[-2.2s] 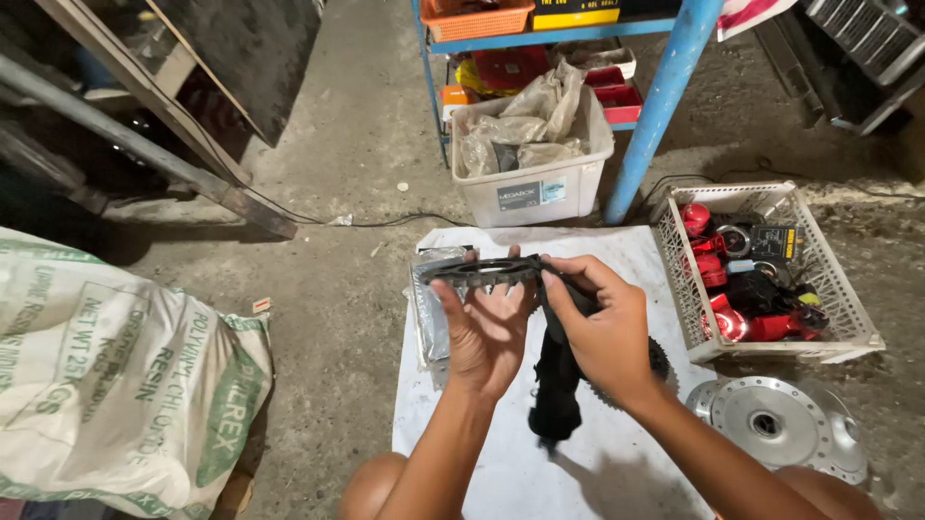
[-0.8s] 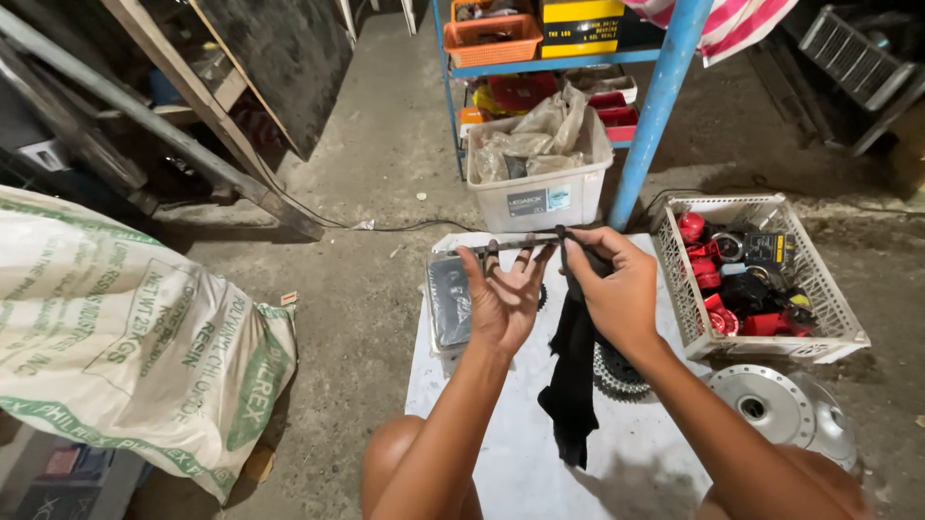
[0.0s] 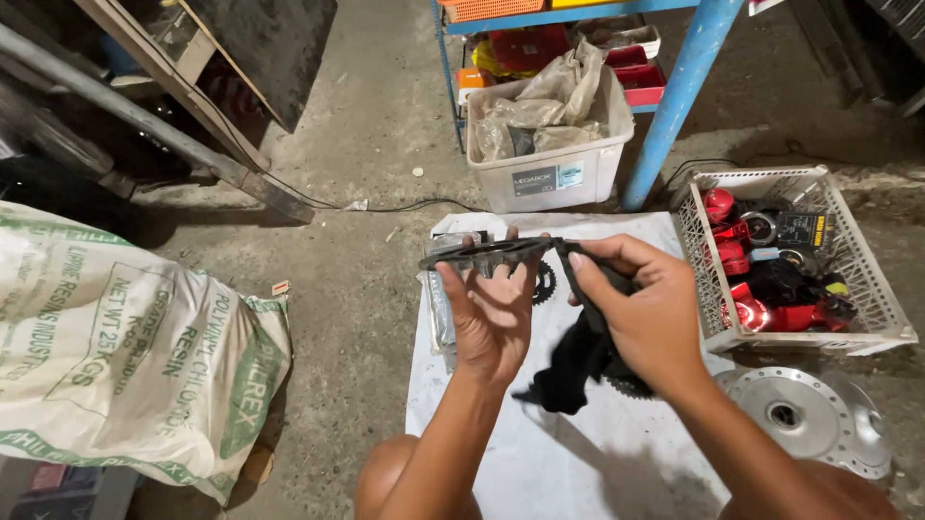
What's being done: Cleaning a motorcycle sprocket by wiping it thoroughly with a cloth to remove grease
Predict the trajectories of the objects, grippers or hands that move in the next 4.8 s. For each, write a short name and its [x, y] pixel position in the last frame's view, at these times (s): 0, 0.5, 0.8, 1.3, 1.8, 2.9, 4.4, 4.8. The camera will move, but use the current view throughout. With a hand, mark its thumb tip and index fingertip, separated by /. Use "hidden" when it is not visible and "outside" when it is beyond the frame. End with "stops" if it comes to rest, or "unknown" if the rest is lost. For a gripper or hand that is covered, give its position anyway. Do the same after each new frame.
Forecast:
black cloth: [575, 354] [562, 359] [573, 349] [564, 362] [562, 358] [561, 356] [551, 354] [553, 351]
left hand: [432, 268]/[472, 236] [442, 271]/[467, 241] [428, 265]/[467, 242] [439, 270]/[460, 239] [464, 278]/[461, 254] [463, 277]/[450, 251] stops
right hand: [576, 262]/[571, 254] [554, 280]/[547, 271] [575, 264]/[567, 251] [555, 279]/[549, 267] [552, 282]/[546, 268] [538, 290]/[540, 264] [552, 278]/[544, 263] [558, 276]/[550, 260]

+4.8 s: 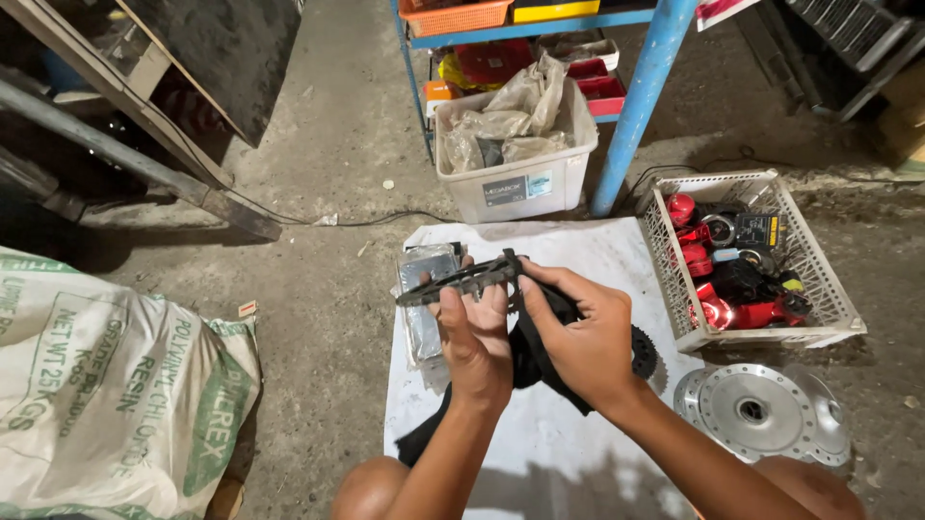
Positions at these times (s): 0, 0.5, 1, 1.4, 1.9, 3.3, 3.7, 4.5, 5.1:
black cloth: [526, 355] [523, 355] [527, 366] [536, 340] [527, 356] [532, 357] [533, 364] [543, 362] [543, 362]
left hand: [440, 290]/[421, 260] [434, 294]/[418, 261] [425, 287]/[412, 261] [441, 292]/[421, 257] [432, 293]/[472, 264] [434, 292]/[412, 268] [450, 293]/[418, 271] [471, 291]/[424, 273] [459, 289]/[413, 268]
right hand: [527, 282]/[517, 267] [521, 288]/[511, 277] [521, 293]/[510, 283] [550, 269]/[541, 253] [516, 286]/[506, 277] [524, 289]/[514, 276] [515, 293]/[506, 279] [532, 277]/[533, 274] [537, 274]/[538, 274]

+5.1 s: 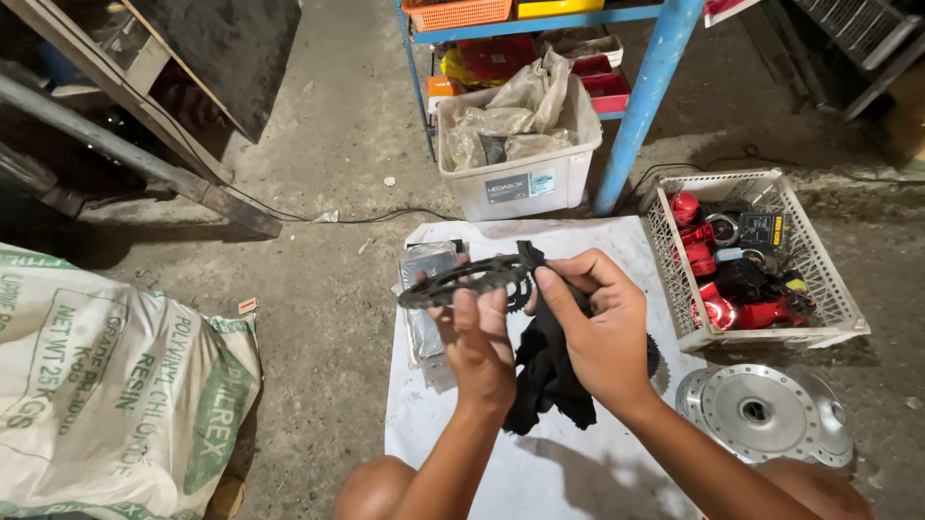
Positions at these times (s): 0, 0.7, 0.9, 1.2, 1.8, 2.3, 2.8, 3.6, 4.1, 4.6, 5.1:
large black sprocket: [465, 282] [463, 285] [461, 282] [442, 277] [462, 288] [460, 290] [457, 289] [454, 292] [465, 290] stops
black cloth: [546, 361] [544, 368] [541, 374] [547, 369] [547, 365] [542, 367] [536, 363] [530, 370] [532, 362] [534, 369] [529, 359]
left hand: [462, 287]/[416, 265] [466, 294]/[427, 268] [447, 294]/[422, 271] [413, 282]/[402, 262] [480, 298]/[416, 276] [486, 303]/[406, 282] [486, 308]/[399, 288] [493, 305]/[394, 286] stops
right hand: [541, 273]/[542, 272] [525, 279]/[517, 273] [517, 292]/[519, 280] [551, 271]/[554, 260] [533, 281]/[541, 279] [533, 285]/[541, 292] [528, 291]/[533, 298] [528, 293]/[526, 293] [541, 284]/[538, 288] [533, 291]/[533, 292] [521, 293]/[522, 292]

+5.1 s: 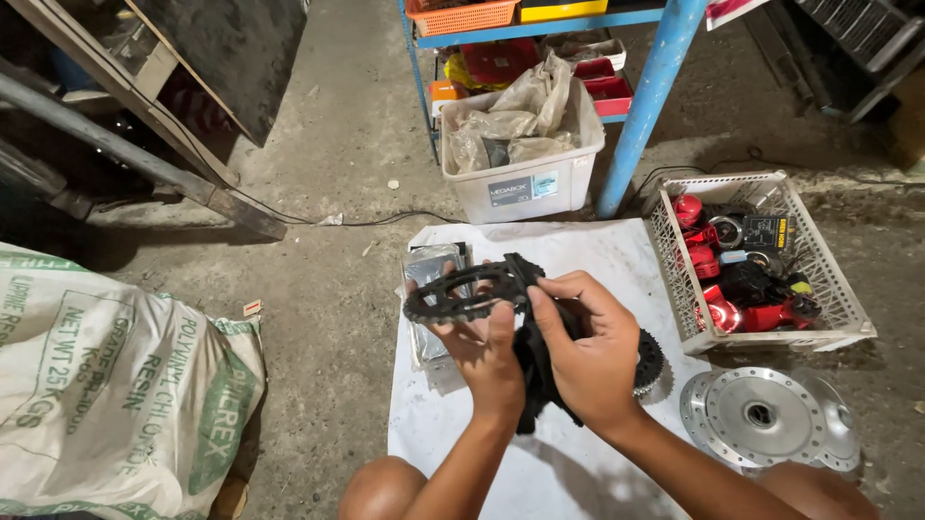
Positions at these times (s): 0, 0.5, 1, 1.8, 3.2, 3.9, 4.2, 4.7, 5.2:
black cloth: [535, 358] [536, 354] [532, 369] [542, 360] [538, 367] [535, 365] [542, 365] [523, 372] [552, 347]
left hand: [506, 305]/[407, 287] [506, 307]/[411, 284] [484, 298]/[420, 284] [510, 300]/[416, 293] [503, 306]/[408, 293] [492, 299]/[402, 285] [509, 306]/[410, 283] [489, 303]/[400, 283] [521, 306]/[406, 290]
right hand: [527, 293]/[528, 292] [531, 299]/[528, 292] [519, 310]/[518, 303] [529, 292]/[529, 287] [528, 292]/[526, 291] [521, 304]/[521, 303] [541, 303]/[542, 297] [509, 323]/[511, 322] [550, 278]/[557, 283]

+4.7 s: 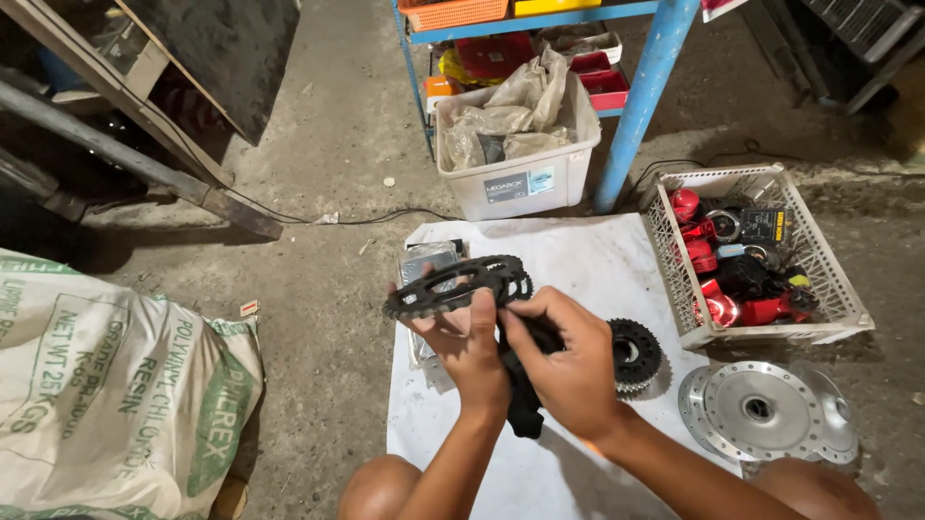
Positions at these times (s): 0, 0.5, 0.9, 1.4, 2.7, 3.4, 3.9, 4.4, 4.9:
black cloth: [520, 370] [548, 345] [529, 357] [530, 350] [530, 368] [524, 371] [522, 376] [522, 364] [524, 367]
left hand: [485, 301]/[396, 282] [517, 304]/[401, 289] [509, 302]/[397, 288] [503, 300]/[394, 288] [500, 298]/[396, 283] [492, 298]/[391, 284] [499, 305]/[391, 289] stops
right hand: [505, 321]/[507, 320] [546, 275]/[553, 280] [520, 309]/[513, 281] [525, 309]/[522, 286] [523, 316]/[524, 308] [519, 319]/[517, 307] [518, 322]/[520, 310] [520, 323]/[525, 308] [523, 318]/[527, 297]

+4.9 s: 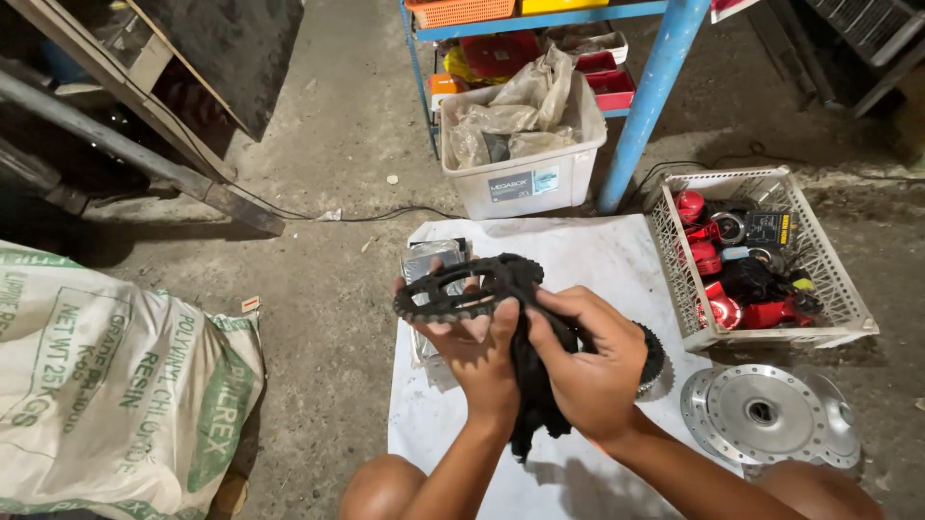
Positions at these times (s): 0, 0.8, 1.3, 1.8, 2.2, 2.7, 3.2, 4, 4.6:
large black sprocket: [465, 290] [473, 288] [465, 293] [461, 291] [458, 293] [445, 289] [459, 295] stops
black cloth: [532, 370] [549, 351] [537, 356] [544, 369] [560, 365] [532, 377] [540, 363] [559, 348] [548, 355]
left hand: [511, 307]/[402, 283] [499, 302]/[407, 274] [492, 293]/[409, 274] [493, 293]/[403, 278] [498, 293]/[400, 281] [475, 296]/[382, 285] [490, 295]/[403, 282] [478, 299]/[399, 283] [501, 294]/[456, 275]
right hand: [532, 320]/[536, 299] [565, 313]/[567, 292] [538, 309]/[537, 279] [533, 327]/[528, 306] [550, 307]/[551, 293] [516, 335]/[516, 326] [538, 316]/[542, 299] [564, 297]/[575, 276] [531, 315]/[539, 293]

